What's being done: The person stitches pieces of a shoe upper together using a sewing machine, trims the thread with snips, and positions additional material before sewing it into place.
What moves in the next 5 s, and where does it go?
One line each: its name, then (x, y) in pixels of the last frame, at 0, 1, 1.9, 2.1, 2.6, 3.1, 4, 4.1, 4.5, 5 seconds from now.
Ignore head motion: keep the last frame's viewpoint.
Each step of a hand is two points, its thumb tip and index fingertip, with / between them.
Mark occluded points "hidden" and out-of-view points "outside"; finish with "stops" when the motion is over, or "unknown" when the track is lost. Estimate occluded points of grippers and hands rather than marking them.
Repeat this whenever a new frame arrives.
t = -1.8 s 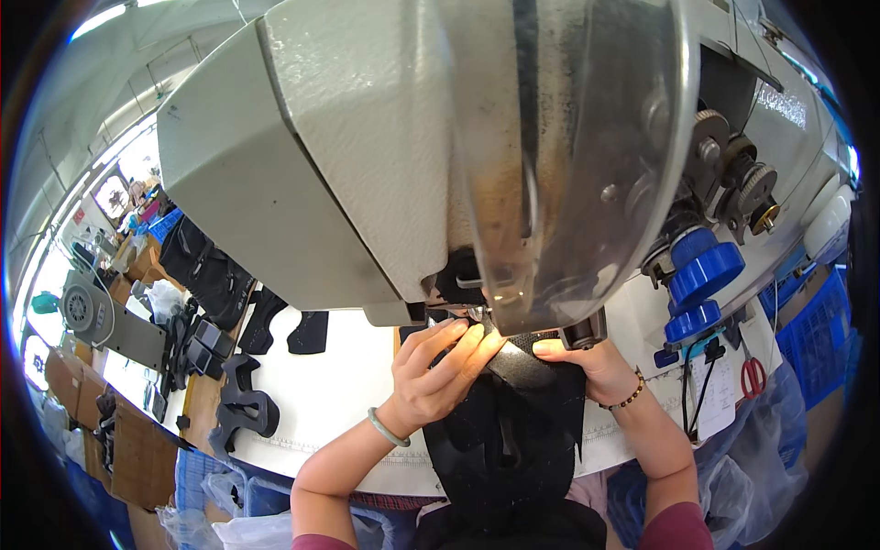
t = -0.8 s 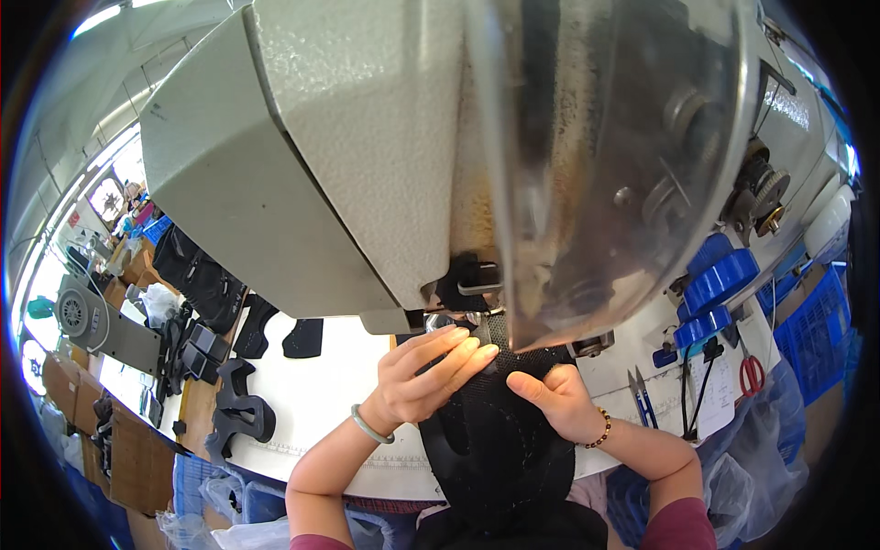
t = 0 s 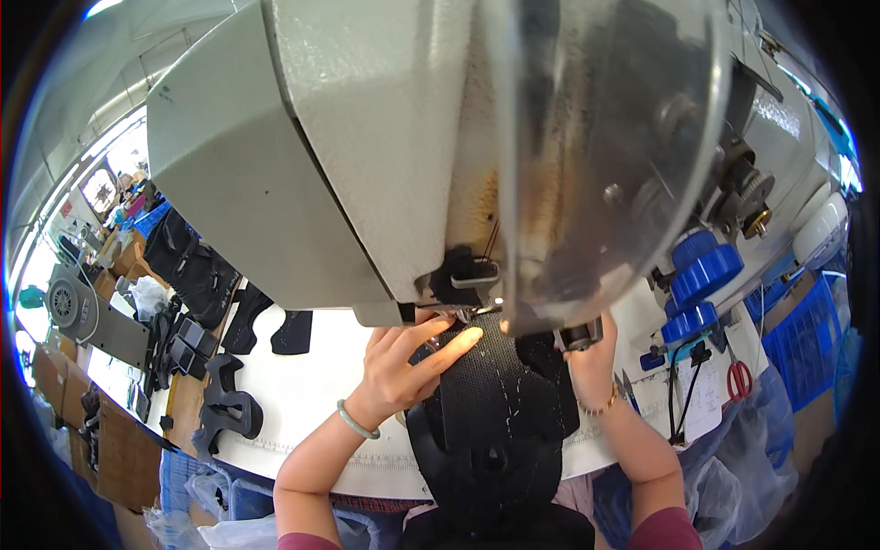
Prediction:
black mesh shoe upper with overlay: (492, 412) (561, 438) (557, 442) (557, 441) stops
left hand: (438, 361)/(471, 336) (464, 449)/(478, 417) (498, 459)/(510, 437) (501, 458)/(510, 433) (498, 458)/(509, 435) (500, 458)/(508, 437) (490, 458)/(497, 434) stops
right hand: (561, 314)/(558, 305) (651, 452)/(642, 437) (614, 427)/(607, 410) (615, 425)/(608, 408) (619, 427)/(610, 409) (622, 429)/(614, 412) stops

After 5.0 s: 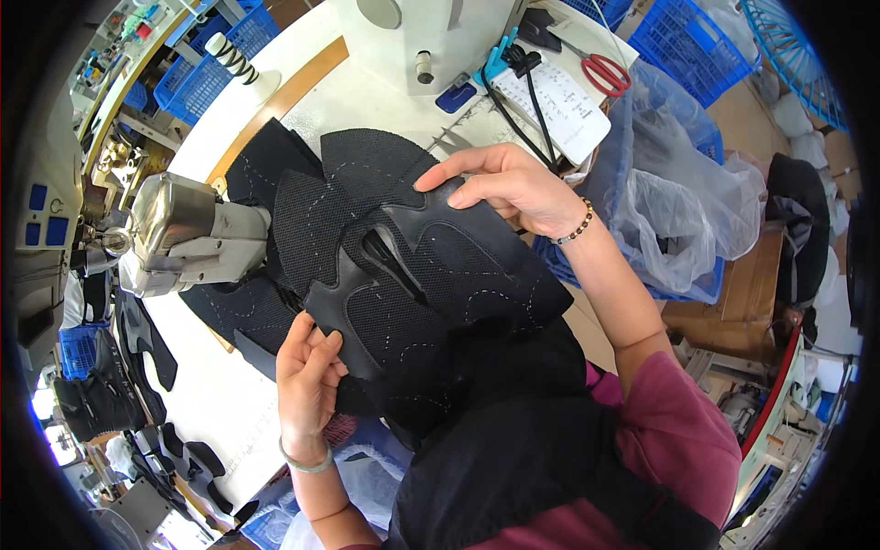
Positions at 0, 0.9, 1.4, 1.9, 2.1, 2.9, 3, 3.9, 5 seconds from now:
black mesh shoe upper with overlay: (395, 261) (408, 249) (406, 246) (412, 248) (404, 251) (256, 379) (268, 364) (282, 374) (228, 347)
shiny metal bobbin cover: (175, 209) (175, 209) (175, 209) (175, 209) (175, 209) (175, 209) (175, 209) (254, 149) hidden
left hand: (332, 333)/(330, 305) (345, 330)/(347, 313) (345, 328)/(344, 326) (347, 332)/(348, 321) (341, 333)/(347, 304) (210, 381)/(211, 359) (202, 365)/(195, 341) (357, 414)/(292, 376) (282, 430)/(247, 374)
right hand: (459, 205)/(428, 188) (468, 197)/(442, 181) (473, 194)/(446, 176) (480, 197)/(452, 178) (483, 197)/(455, 176) (382, 468)/(326, 452) (398, 492)/(324, 470) (315, 152)/(310, 110) (194, 203)/(200, 160)

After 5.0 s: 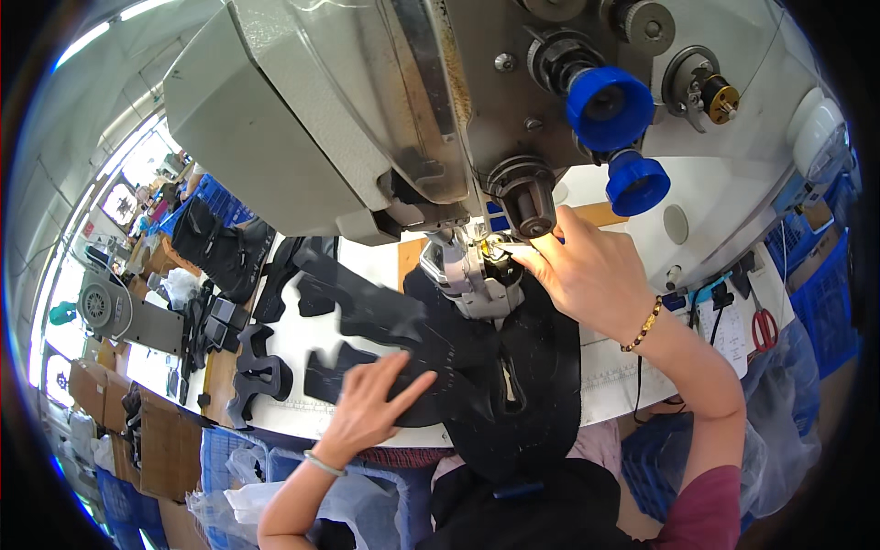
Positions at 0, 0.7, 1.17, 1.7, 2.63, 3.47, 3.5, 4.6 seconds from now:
black mesh shoe upper with overlay: (413, 344) (432, 365) stops
blue-handled thread snips: hidden (511, 290) (513, 371) (721, 336) hidden (583, 303) (583, 303) (593, 287)
left hand: (396, 424)/(429, 375) (463, 381)/(476, 368) (457, 348)/(470, 333) (461, 295)/(472, 259) (463, 285)/(469, 262) (460, 285)/(458, 266) stops
right hand: (524, 262)/(542, 239) (513, 282)/(503, 257) (511, 318)/(495, 301) (699, 284)/(697, 265) unknown

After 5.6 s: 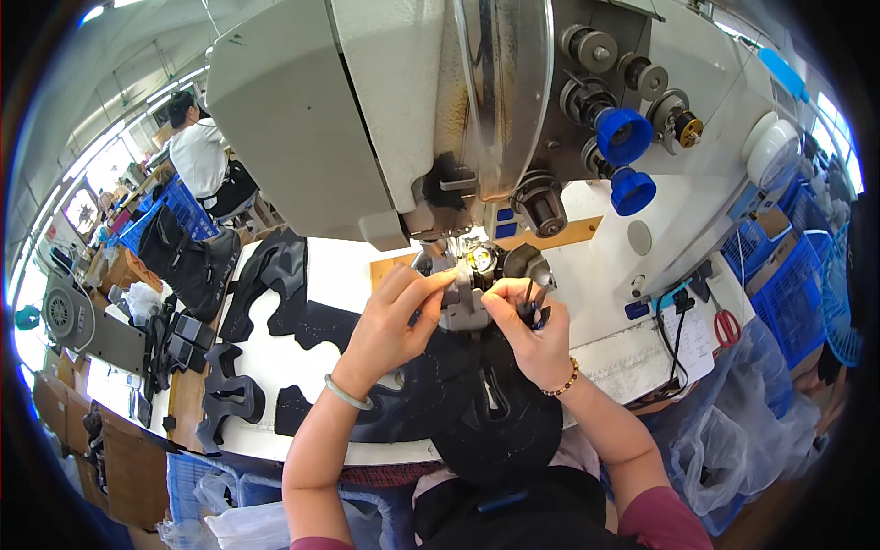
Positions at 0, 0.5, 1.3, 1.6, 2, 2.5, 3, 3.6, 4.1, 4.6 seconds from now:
blue-handled thread snips: (531, 305) (558, 331) (546, 332) (568, 297) (563, 289) (563, 282) (560, 276) (553, 288) (558, 286) (567, 286)
thin metal pick tool: (480, 286) (482, 335) (508, 329) (526, 269) (517, 269) hidden hidden (512, 264) (525, 260) (499, 286)
left hand: (436, 299)/(447, 275) (434, 293)/(451, 274) (467, 313)/(473, 293) (415, 279)/(442, 273) (399, 276)/(426, 274) (394, 276)/(422, 274) (394, 276)/(426, 274) (392, 272)/(425, 271) (378, 276)/(412, 274) (486, 331)/(505, 304)
right hand: (487, 305)/(491, 301) (494, 338)/(492, 328) (511, 343)/(521, 322) (550, 304)/(543, 273) (559, 293)/(535, 266) (548, 288)/(539, 275) (561, 276)/(541, 264) (557, 278)/(552, 274) (559, 288)/(545, 267) (514, 291)/(505, 282)

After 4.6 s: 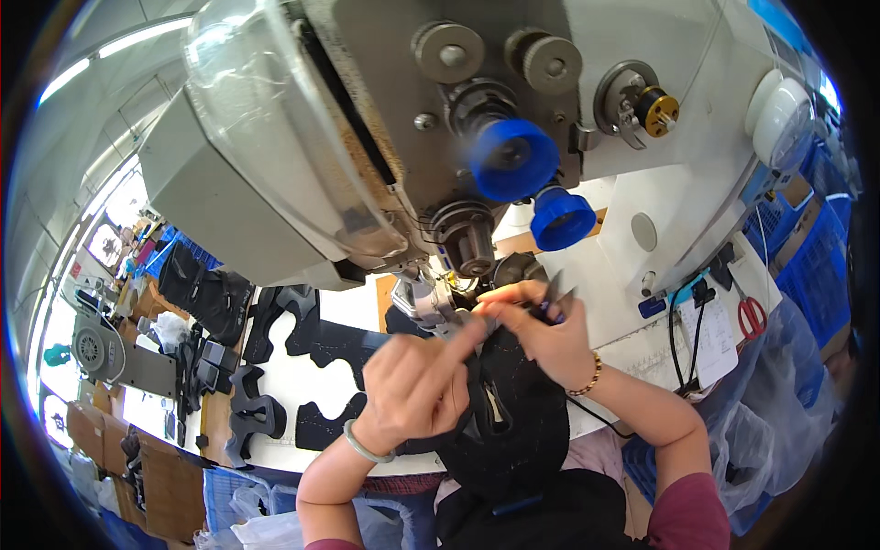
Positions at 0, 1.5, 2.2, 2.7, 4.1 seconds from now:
shiny metal bobbin cover: (518, 272) (517, 271) (459, 288) stops
thin metal pick tool: (478, 305) hidden hidden outside hidden
left hand: (464, 355)/(476, 329) (405, 245)/(428, 238) (379, 243)/(404, 232) (379, 238)/(405, 229) (381, 247)/(403, 237)
right hand: (494, 310)/(487, 301) (517, 237)/(522, 242) (555, 296)/(561, 290) (754, 9)/(752, 5) unknown

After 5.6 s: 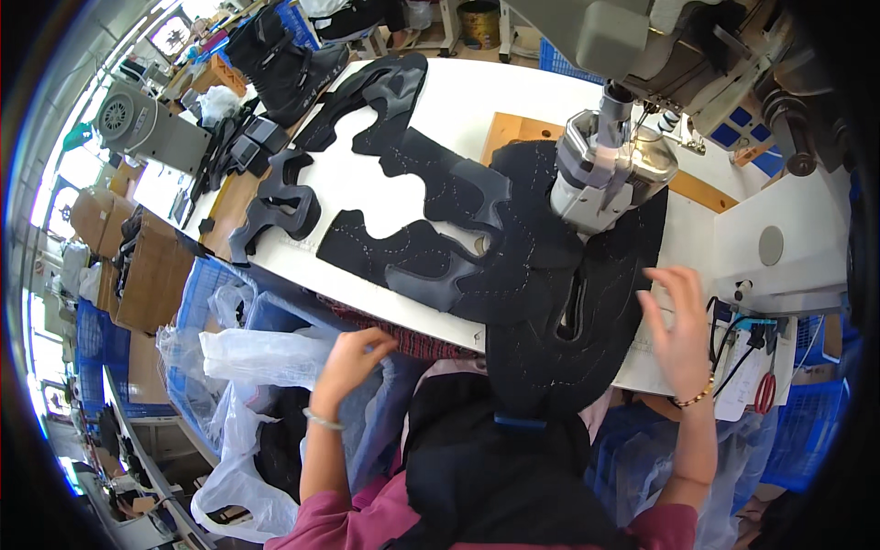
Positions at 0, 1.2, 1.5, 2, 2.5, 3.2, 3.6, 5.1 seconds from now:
black mesh shoe upper with overlay: (454, 241) (461, 244) (463, 245) (511, 268) (519, 337) (594, 237) (594, 246) (596, 230)
left hand: (392, 344)/(391, 343) (356, 144)/(345, 132) (526, 137)/(518, 105) (544, 233)/(524, 234) (551, 280)/(555, 181) (596, 214)/(581, 176) (578, 220)/(558, 184) (569, 198)/(560, 172)
right hand: (647, 302)/(657, 279) (399, 247)/(414, 150) (558, 250)/(589, 195) (561, 230)/(564, 190) (593, 306)/(581, 275) (648, 275)/(645, 275) (637, 288)/(650, 289) (631, 278)/(637, 258)

